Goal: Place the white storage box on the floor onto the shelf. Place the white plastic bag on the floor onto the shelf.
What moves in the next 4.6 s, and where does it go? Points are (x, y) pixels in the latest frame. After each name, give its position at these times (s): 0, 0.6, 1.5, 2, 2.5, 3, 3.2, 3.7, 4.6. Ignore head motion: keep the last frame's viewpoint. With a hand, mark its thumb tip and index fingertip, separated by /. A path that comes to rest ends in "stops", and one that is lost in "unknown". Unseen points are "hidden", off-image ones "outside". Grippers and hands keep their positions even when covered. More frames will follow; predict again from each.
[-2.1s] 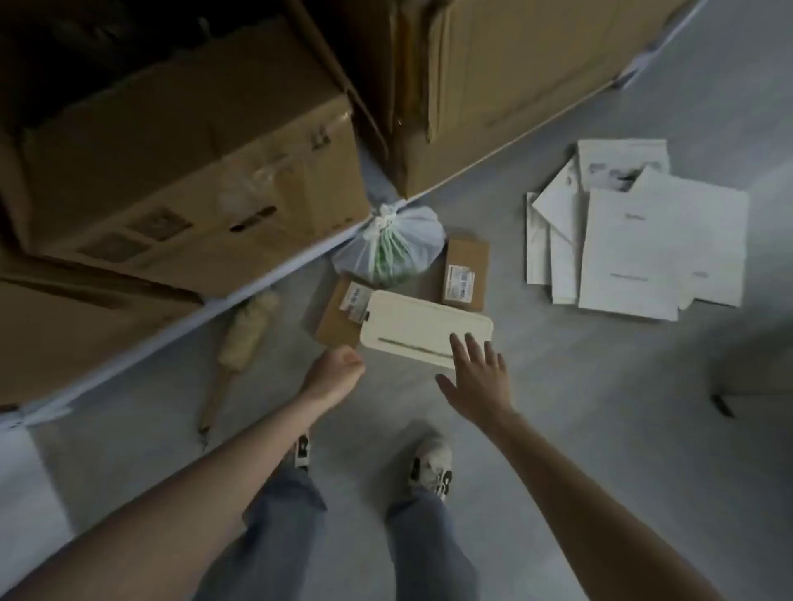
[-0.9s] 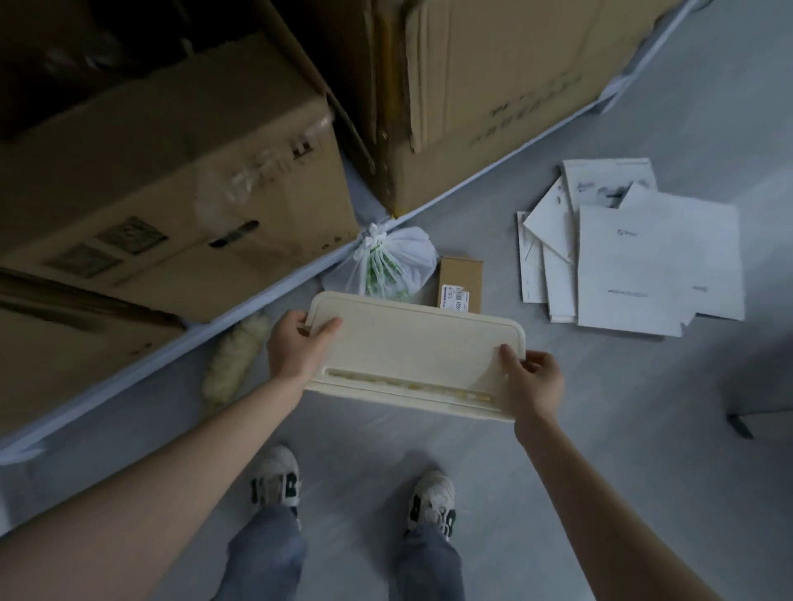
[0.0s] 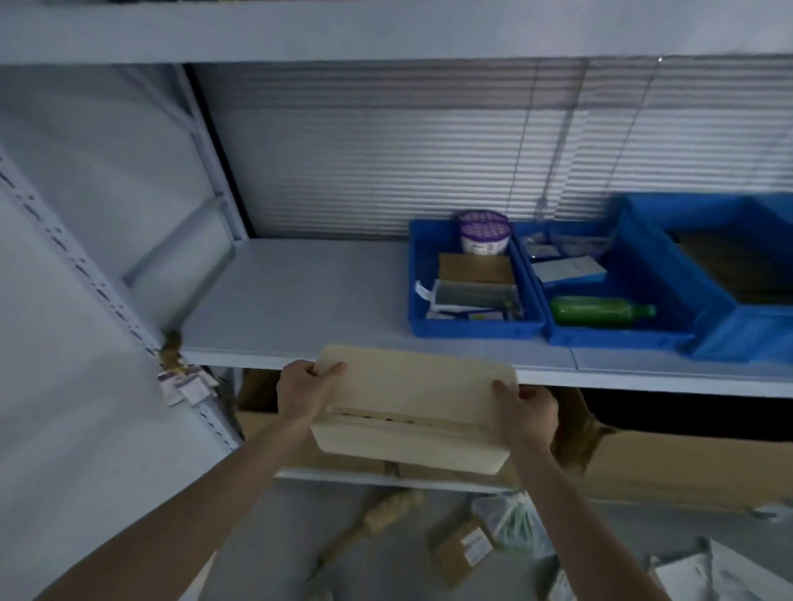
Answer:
white lidded storage box: (415, 404) (331, 324) (356, 269) (365, 243) stops
knotted white plastic bag: (514, 523) (514, 523) (514, 523) (514, 523) (514, 523) (514, 523) (514, 523) (514, 523) (543, 550)
left hand: (343, 363)/(330, 379) (262, 294)/(257, 299) (319, 275)/(323, 258) (335, 249)/(336, 224) (349, 249)/(348, 247) (413, 495)/(399, 504) (446, 557)/(444, 566) (483, 535)/(483, 528) (508, 497)/(492, 514)
right hand: (501, 381)/(509, 392) (379, 306)/(375, 310) (363, 252)/(373, 250) (378, 234)/(379, 223) (385, 251)/(390, 255) (474, 537)/(464, 540) (509, 594)/(501, 595) (505, 516)/(529, 512) (558, 521)/(564, 518)

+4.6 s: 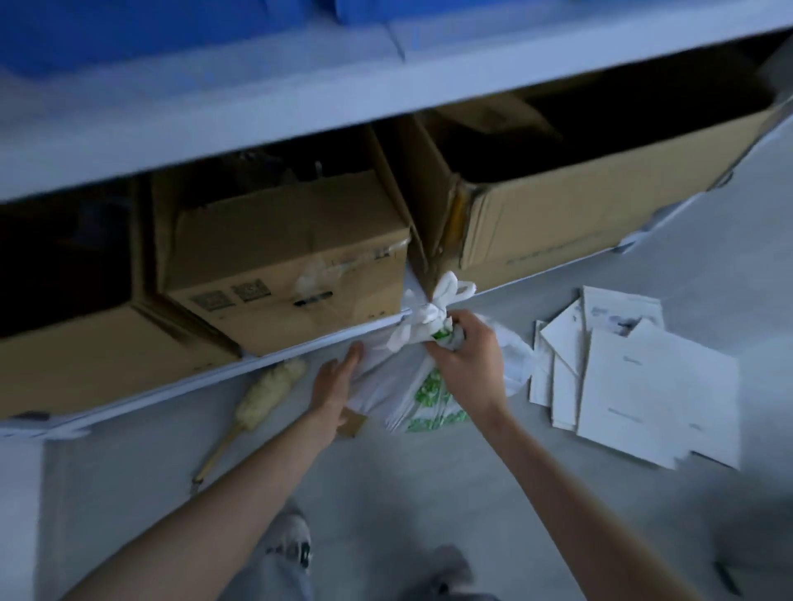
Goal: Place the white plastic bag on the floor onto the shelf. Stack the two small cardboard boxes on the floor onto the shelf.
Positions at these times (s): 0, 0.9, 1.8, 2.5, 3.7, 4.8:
knotted white plastic bag: (431, 372) outside outside outside hidden hidden
small labeled cardboard box: (352, 424) (352, 424) (352, 424) (352, 424) (362, 401) (395, 390)
small labeled cardboard box: (471, 381) (471, 381) (471, 381) (471, 381) (471, 381) (419, 381)

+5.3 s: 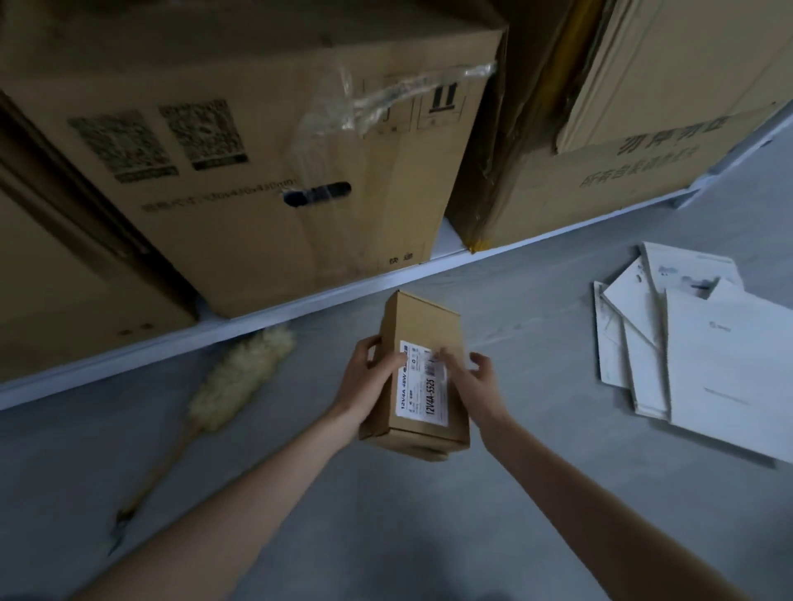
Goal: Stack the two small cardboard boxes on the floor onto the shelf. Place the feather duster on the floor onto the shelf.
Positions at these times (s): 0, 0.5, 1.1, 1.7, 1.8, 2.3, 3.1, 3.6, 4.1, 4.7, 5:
feather duster: (217, 403) (217, 403) (217, 403) (217, 403) (217, 403) (217, 403) (243, 376) (98, 469) hidden hidden hidden

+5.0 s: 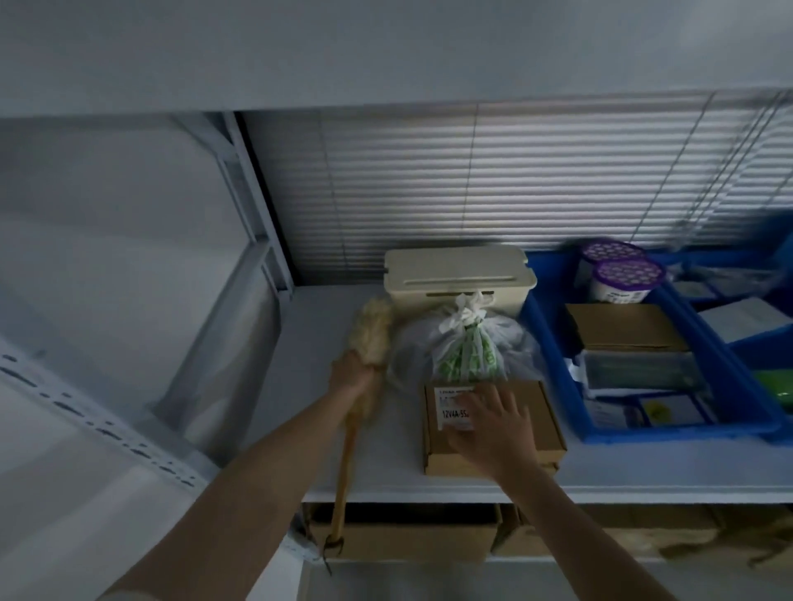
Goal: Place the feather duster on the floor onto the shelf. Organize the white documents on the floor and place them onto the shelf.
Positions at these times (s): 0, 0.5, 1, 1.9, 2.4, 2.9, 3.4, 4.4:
feather duster: (362, 378) (362, 381) (367, 341) (367, 345) (367, 345) hidden hidden hidden
left hand: (380, 366)/(362, 362) (348, 460)/(345, 461) (373, 400)/(358, 404) (402, 423)/(394, 418) (762, 587)/(756, 594) outside outside outside
right hand: (448, 428)/(459, 399) (447, 433)/(463, 409) (447, 431)/(463, 405) (469, 420)/(473, 409) outside outside outside outside

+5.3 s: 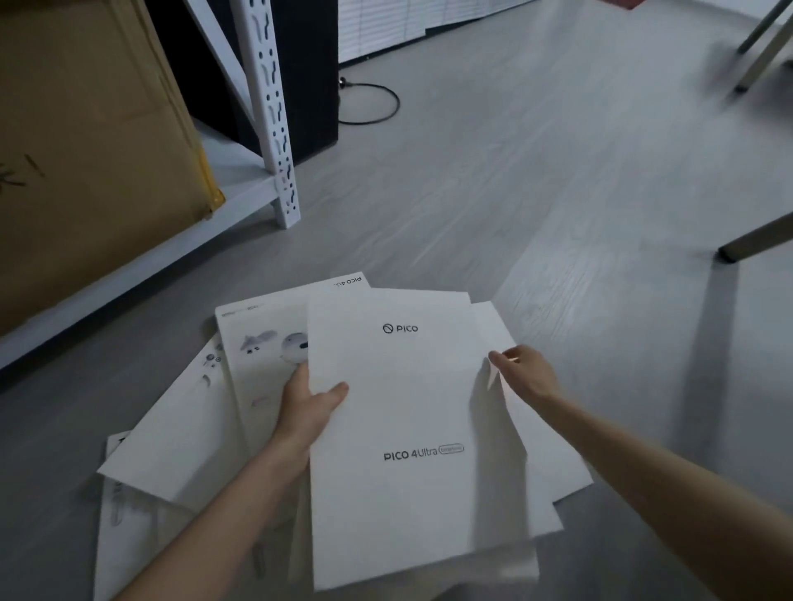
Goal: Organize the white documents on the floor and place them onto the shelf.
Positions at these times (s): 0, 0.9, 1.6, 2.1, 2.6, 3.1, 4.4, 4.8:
stack of white documents: (396, 427) (382, 446) (386, 446) (365, 446) (350, 446) (350, 427) (289, 463) (296, 507)
left hand: (342, 392)/(339, 371) (329, 398)/(299, 396) (340, 414)/(292, 396) (301, 424)/(287, 411) (276, 430)/(265, 425) (292, 405)/(262, 410) (210, 475)/(173, 507) (234, 569)/(238, 600)
right hand: (490, 351)/(499, 365) (448, 410)/(474, 412) (441, 380)/(444, 376) (462, 377)/(463, 359) (491, 361)/(508, 374) (422, 393)/(432, 379) (330, 385)/(348, 368) (289, 435)/(319, 389)

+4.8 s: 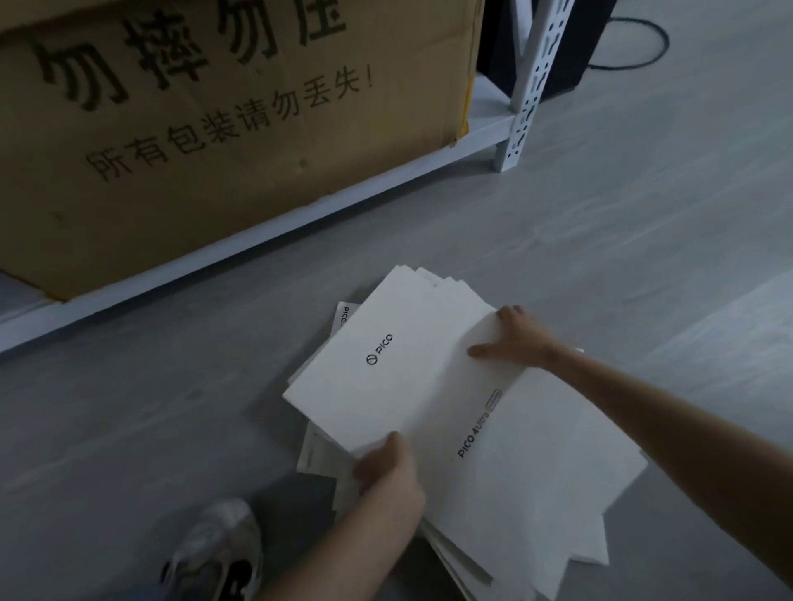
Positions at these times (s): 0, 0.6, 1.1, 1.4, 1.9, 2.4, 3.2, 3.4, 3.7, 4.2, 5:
stack of white documents: (452, 415) (508, 408) (476, 411) (494, 406) (499, 391) (498, 395) (556, 227) (550, 247) (548, 254) (543, 253) (531, 273)
left hand: (403, 434)/(396, 457) (460, 361)/(433, 358) (413, 382)/(387, 382) (425, 370)/(409, 373) (438, 354)/(421, 360) (445, 334)/(425, 334) (476, 221)/(476, 168) (473, 218)/(476, 157) (474, 208)/(474, 151) (491, 198)/(484, 148) (485, 220)/(467, 222)
right hand: (469, 356)/(498, 329) (568, 402)/(585, 404) (524, 387)/(542, 399) (549, 384)/(564, 388) (550, 362)/(576, 369) (562, 384)/(568, 381) (683, 252)/(703, 217) (689, 253)/(689, 218) (709, 245)/(713, 204) (748, 127)/(739, 129) (602, 264)/(617, 249)

